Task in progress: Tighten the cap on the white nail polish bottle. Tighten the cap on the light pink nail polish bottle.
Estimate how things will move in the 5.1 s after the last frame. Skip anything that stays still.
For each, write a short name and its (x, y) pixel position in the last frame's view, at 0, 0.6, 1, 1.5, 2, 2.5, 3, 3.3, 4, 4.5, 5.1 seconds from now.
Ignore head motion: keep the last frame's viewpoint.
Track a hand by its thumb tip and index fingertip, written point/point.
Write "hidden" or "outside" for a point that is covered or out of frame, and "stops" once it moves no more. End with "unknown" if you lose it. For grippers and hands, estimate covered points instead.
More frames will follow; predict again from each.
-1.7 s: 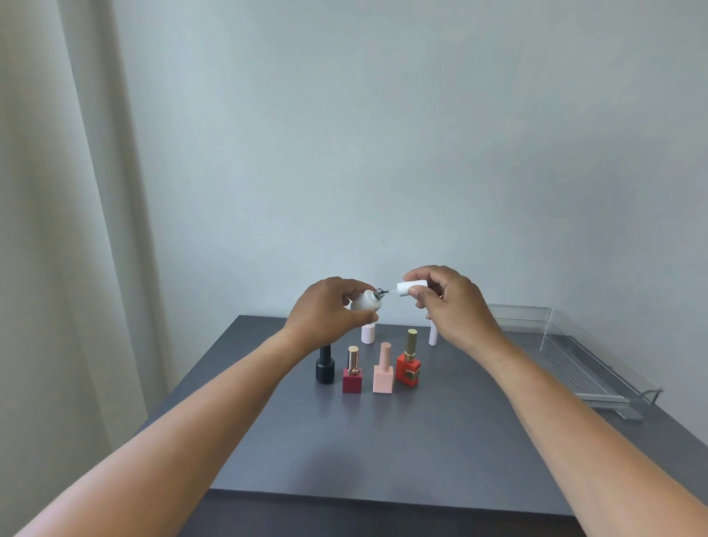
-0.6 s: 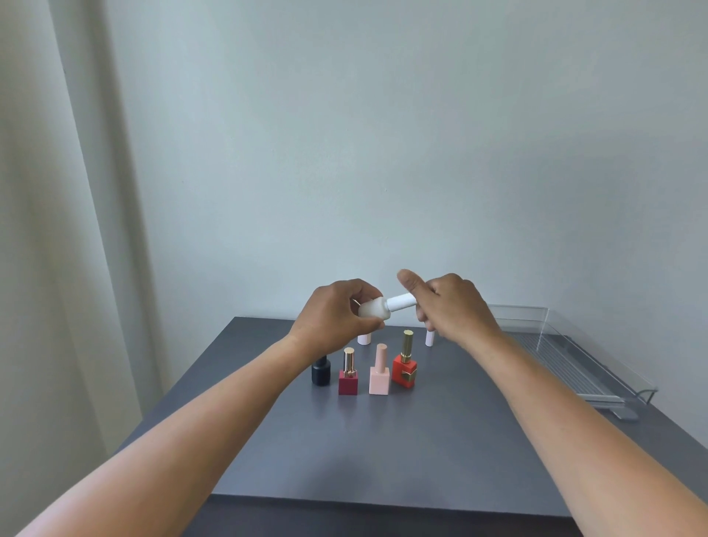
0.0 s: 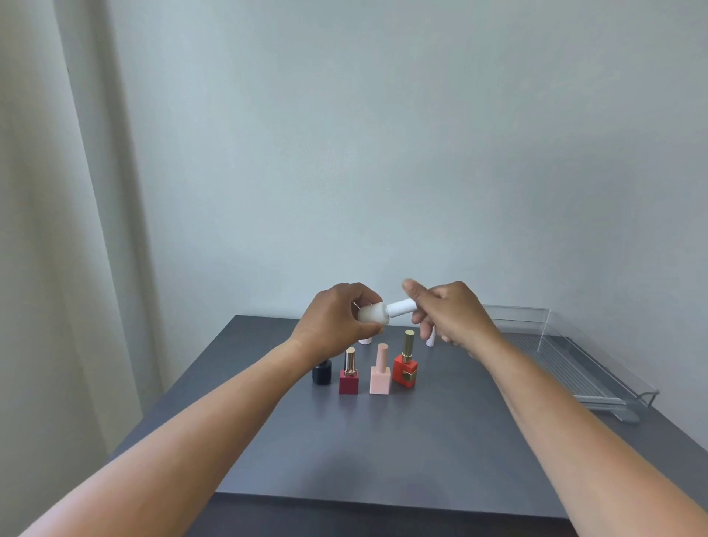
white nail polish bottle: (373, 314) (369, 318) (367, 319) (367, 319) (369, 320) (366, 322) (362, 395) (359, 405) stops
white nail polish cap: (400, 307) (395, 311) (390, 310) (391, 310) (393, 312) (391, 314) (365, 371) (361, 381) stops
light pink ribbed brush cap: (430, 337) (430, 337) (430, 337) (430, 337) (430, 337) (430, 337) (430, 337) (430, 337) (421, 330) (418, 322) (417, 315)
left hand: (377, 328)/(381, 309) (374, 333)/(376, 314) (373, 333)/(374, 314) (373, 333)/(375, 310) (376, 337)/(381, 317) (375, 333)/(373, 315) (369, 409)/(362, 392) (368, 418)/(362, 398) (342, 321)/(336, 328) (347, 335)/(345, 321) (367, 336)/(367, 327)
right hand: (407, 278)/(412, 317) (402, 285)/(411, 325) (401, 302)/(400, 302) (395, 312)/(392, 300) (390, 312)/(387, 302) (389, 313)/(387, 309) (440, 313)/(436, 328) (435, 341)/(441, 336) (428, 332)/(431, 342) (424, 328)/(428, 335) (421, 323)/(422, 327)

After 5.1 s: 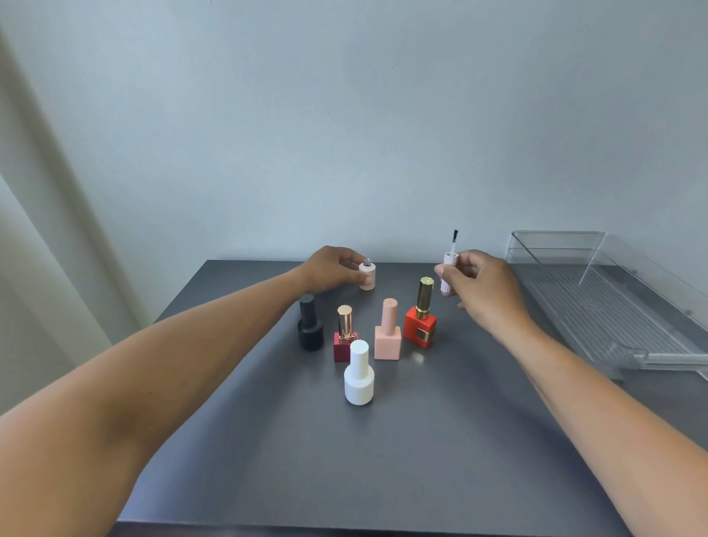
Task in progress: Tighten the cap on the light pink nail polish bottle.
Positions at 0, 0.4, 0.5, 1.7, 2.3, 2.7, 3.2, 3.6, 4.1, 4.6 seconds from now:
light pink nail polish bottle: (367, 276) (341, 247) (335, 236) (298, 300) (345, 308) (359, 304) (373, 307) (375, 307) (363, 312) (371, 315)
light pink ribbed brush cap: (448, 272) (448, 248) (440, 244) (389, 314) (429, 357) (443, 323) (465, 353) (466, 367) (454, 345) (448, 343)
left hand: (369, 280)/(368, 268) (351, 251)/(344, 240) (345, 242)/(339, 227) (335, 288)/(344, 258) (368, 296)/(365, 265) (377, 296)/(372, 268) (386, 297)/(381, 269) (388, 297)/(381, 266) (380, 297)/(376, 272) (386, 300)/(384, 276)
right hand: (440, 264)/(441, 269) (441, 249)/(436, 242) (435, 244)/(435, 232) (413, 242)/(387, 220) (425, 215)/(443, 281) (426, 269)/(431, 235) (444, 231)/(437, 255) (439, 240)/(449, 277) (432, 270)/(433, 252) (428, 256)/(423, 234)

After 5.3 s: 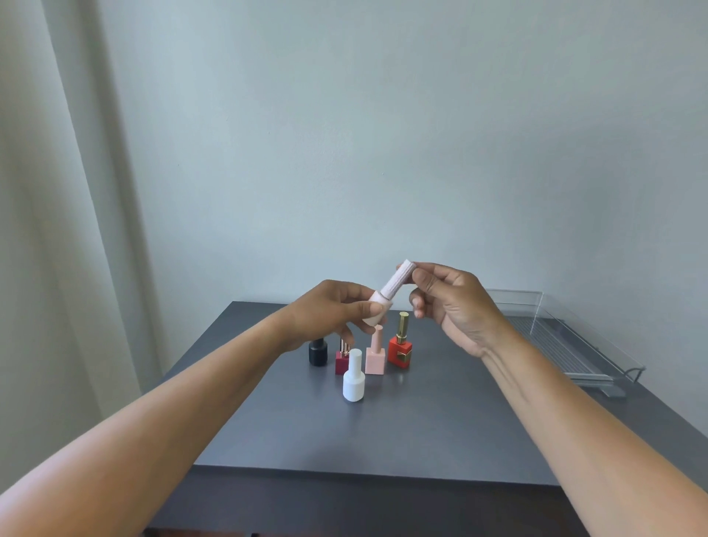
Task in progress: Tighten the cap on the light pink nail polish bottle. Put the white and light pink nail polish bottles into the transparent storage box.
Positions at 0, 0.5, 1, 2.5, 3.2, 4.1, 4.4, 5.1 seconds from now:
white nail polish bottle: (353, 386) (353, 386) (353, 386) (355, 388) (430, 338) (523, 296) (525, 307) (523, 309)
white nail polish cap: (355, 360) (355, 360) (355, 360) (357, 359) (431, 308) (528, 278) (530, 289) (528, 291)
light pink nail polish bottle: (376, 308) (382, 325) (385, 320) (399, 387) (463, 330) (545, 298) (542, 305) (539, 310)
light pink ribbed brush cap: (397, 279) (399, 291) (399, 293) (401, 357) (471, 299) (551, 278) (548, 285) (543, 289)
left hand: (379, 306)/(385, 310) (387, 321)/(394, 327) (391, 324)/(390, 332) (357, 370)/(355, 360) (432, 318)/(430, 311) (525, 287)/(523, 281) (529, 298)/(524, 292) (526, 286)/(519, 279)
right hand: (412, 273)/(400, 267) (403, 276)/(390, 275) (401, 278)/(393, 277) (398, 360)/(394, 348) (465, 293)/(465, 292) (547, 278)/(547, 277) (545, 285)/(544, 283) (547, 279)/(549, 273)

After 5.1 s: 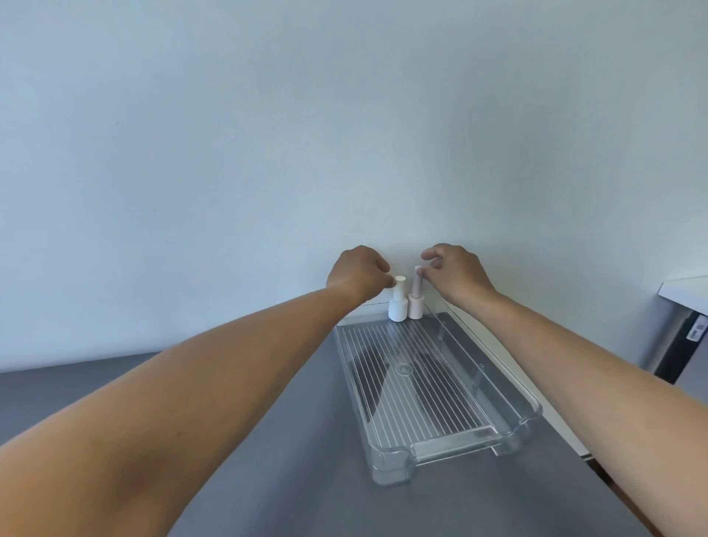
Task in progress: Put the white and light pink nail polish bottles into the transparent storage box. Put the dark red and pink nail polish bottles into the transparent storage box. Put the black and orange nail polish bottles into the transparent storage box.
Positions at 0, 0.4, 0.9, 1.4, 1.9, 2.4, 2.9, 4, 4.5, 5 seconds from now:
dark red nail polish bottle: outside outside outside outside outside (293, 333) (349, 298) (352, 313) stops
pink square nail polish bottle: (85, 505) (85, 505) (85, 505) (77, 506) (100, 502) (390, 310) (379, 302) (373, 312) stops
left hand: (393, 282)/(386, 271) (316, 265)/(321, 267) outside outside (12, 462)/(17, 446) (306, 282)/(306, 281) (352, 277)/(354, 275) (344, 267)/(345, 263) (132, 356)/(134, 357) outside
right hand: (420, 267)/(423, 256) (369, 250)/(359, 255) (115, 398)/(98, 421) (37, 466)/(63, 459) (98, 429)/(102, 463) (403, 273)/(391, 293) (389, 275)/(380, 285) (396, 240)/(387, 239) (256, 337)/(249, 343) (99, 429)/(142, 387)

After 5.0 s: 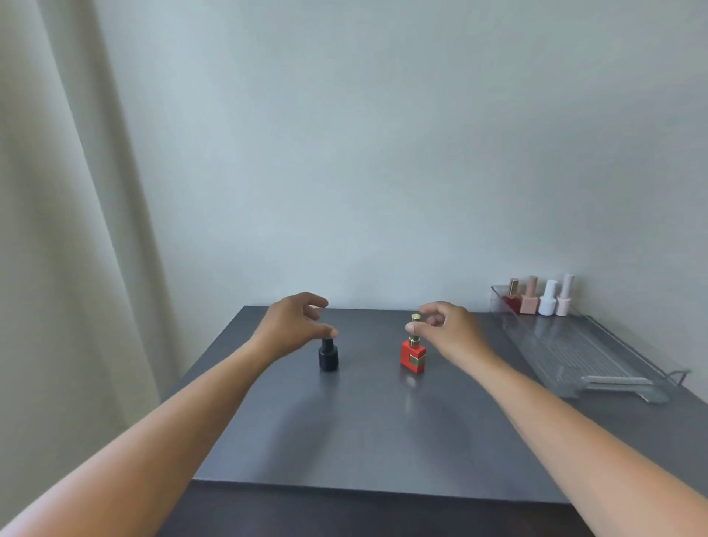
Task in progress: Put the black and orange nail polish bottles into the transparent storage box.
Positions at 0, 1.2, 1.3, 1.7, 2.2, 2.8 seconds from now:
black nail polish bottle: (329, 354) (506, 300) (525, 294) (551, 297) (555, 307) (556, 309)
orange nail polish bottle with gold cap: (413, 353) (559, 299) (576, 295) (579, 303) (569, 314) (569, 315)
left hand: (335, 331)/(327, 306) (510, 282)/(503, 274) (530, 274)/(522, 268) (555, 285)/(552, 281) (564, 295)/(559, 290) (564, 298)/(557, 292)
right hand: (407, 324)/(417, 311) (577, 262)/(569, 260) (594, 260)/(585, 259) (594, 272)/(589, 269) (583, 285)/(574, 278) (582, 285)/(572, 279)

